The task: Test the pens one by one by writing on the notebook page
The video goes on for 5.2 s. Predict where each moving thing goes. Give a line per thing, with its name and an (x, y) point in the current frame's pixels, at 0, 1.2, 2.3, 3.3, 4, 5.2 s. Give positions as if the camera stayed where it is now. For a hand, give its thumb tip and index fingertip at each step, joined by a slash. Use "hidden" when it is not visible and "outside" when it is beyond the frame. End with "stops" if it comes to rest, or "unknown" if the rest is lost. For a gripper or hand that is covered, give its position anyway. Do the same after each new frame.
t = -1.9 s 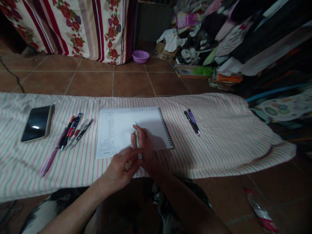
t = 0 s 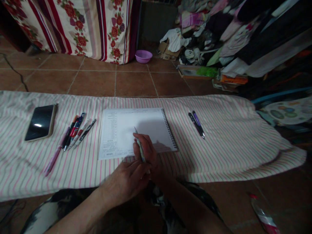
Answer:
pale green pen: (140, 148) (141, 150) (139, 139) (140, 137) (198, 120) hidden
left hand: (145, 175)/(151, 168) (145, 178)/(153, 165) (126, 171)/(131, 164) (127, 172)/(131, 162) (133, 156)/(133, 159) (133, 157)/(134, 159)
right hand: (136, 146)/(133, 134) (135, 144)/(133, 135) (128, 144)/(127, 145) (129, 144)/(128, 147) (186, 124)/(182, 125) (207, 122)/(203, 122)

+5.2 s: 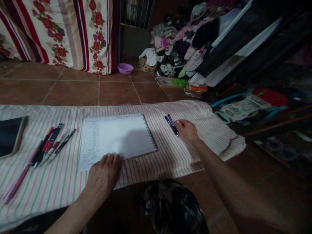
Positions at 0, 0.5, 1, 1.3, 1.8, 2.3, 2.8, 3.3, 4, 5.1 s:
black and clear pen: (63, 144) (63, 144) (63, 144) (63, 144) (63, 144) (67, 141) (78, 142) (90, 139) (95, 137) (102, 139)
left hand: (116, 162)/(117, 164) (115, 164)/(117, 167) (115, 163)/(117, 166) (113, 163)/(113, 168) (85, 153)/(86, 151) (63, 148)/(63, 143) (76, 147)/(78, 147) (88, 138)/(86, 135) (97, 138)/(94, 136) (109, 138)/(108, 134)
right hand: (179, 122)/(177, 123) (170, 125)/(171, 121) (169, 124)/(172, 121) (168, 123)/(169, 120) (140, 124)/(140, 121) (105, 147)/(99, 144) (106, 144)/(101, 140) (105, 140)/(102, 143) (113, 133)/(114, 133) (122, 131)/(122, 131)

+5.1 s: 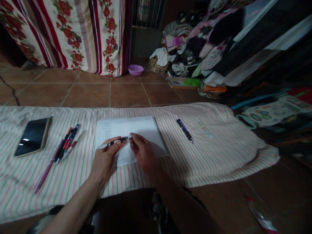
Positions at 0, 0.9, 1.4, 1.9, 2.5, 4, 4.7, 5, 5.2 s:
black and clear pen: (115, 142) (115, 144) (117, 144) (119, 146) stops
left hand: (121, 141)/(120, 137) (120, 143)/(119, 139) (121, 144)/(122, 139) (121, 149)/(122, 145) (120, 149)/(123, 150) stops
right hand: (133, 135)/(133, 134) (133, 136)/(133, 134) (134, 135)/(135, 134) (133, 136)/(133, 135) (129, 138)/(129, 136) (129, 138)/(130, 139) stops

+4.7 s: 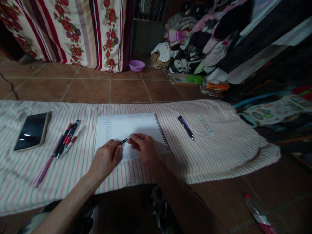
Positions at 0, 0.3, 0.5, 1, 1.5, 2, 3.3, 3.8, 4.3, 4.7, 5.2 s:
left hand: (121, 145)/(122, 146) (120, 145)/(121, 146) (121, 146)/(122, 146) (120, 145)/(121, 146) (120, 145)/(121, 146) (119, 145)/(120, 146) (119, 145)/(119, 144) (118, 145)/(119, 143) stops

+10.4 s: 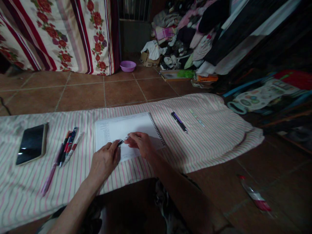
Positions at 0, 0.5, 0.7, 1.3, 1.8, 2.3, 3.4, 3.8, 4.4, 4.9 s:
left hand: (119, 148)/(119, 141) (119, 149)/(119, 142) (119, 149)/(119, 142) (119, 148)/(121, 144) (125, 147)/(124, 140) (128, 146)/(128, 142) (127, 145)/(127, 143) (127, 145)/(127, 143) stops
right hand: (129, 133)/(129, 135) (130, 133)/(129, 135) (132, 133)/(131, 135) (133, 135)/(132, 136) (131, 137)/(131, 140) (131, 140)/(131, 140) (132, 141)/(131, 140) (135, 140)/(132, 139) (138, 137)/(135, 136) (142, 136)/(140, 134)

